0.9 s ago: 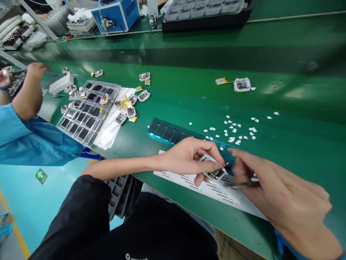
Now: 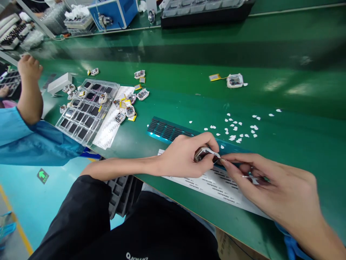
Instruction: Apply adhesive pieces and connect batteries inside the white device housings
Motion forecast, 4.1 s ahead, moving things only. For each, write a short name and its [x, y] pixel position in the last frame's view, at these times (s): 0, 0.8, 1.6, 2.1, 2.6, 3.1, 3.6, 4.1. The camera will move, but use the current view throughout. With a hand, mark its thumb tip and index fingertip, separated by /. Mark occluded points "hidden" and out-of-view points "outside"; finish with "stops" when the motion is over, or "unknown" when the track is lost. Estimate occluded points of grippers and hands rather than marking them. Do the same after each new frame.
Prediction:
white device housing: [207, 154] [210, 157] [216, 162] [230, 193] [223, 190] [223, 192] [224, 189] [217, 151]
metal tweezers: [254, 178] [231, 185] [261, 171] [344, 192] [304, 221] [302, 219] [292, 188] [279, 152]
left hand: [210, 157]/[213, 155] [216, 160]/[215, 158] [227, 170]/[230, 158] [232, 193]/[237, 194] [222, 189]/[226, 189] [222, 192]/[225, 189] [229, 190]/[233, 193] [219, 159]/[228, 142]
right hand: [224, 160]/[222, 161] [230, 168]/[224, 152] [227, 159]/[223, 161] outside/[284, 181] [315, 211]/[279, 225] [286, 205]/[277, 214] unknown

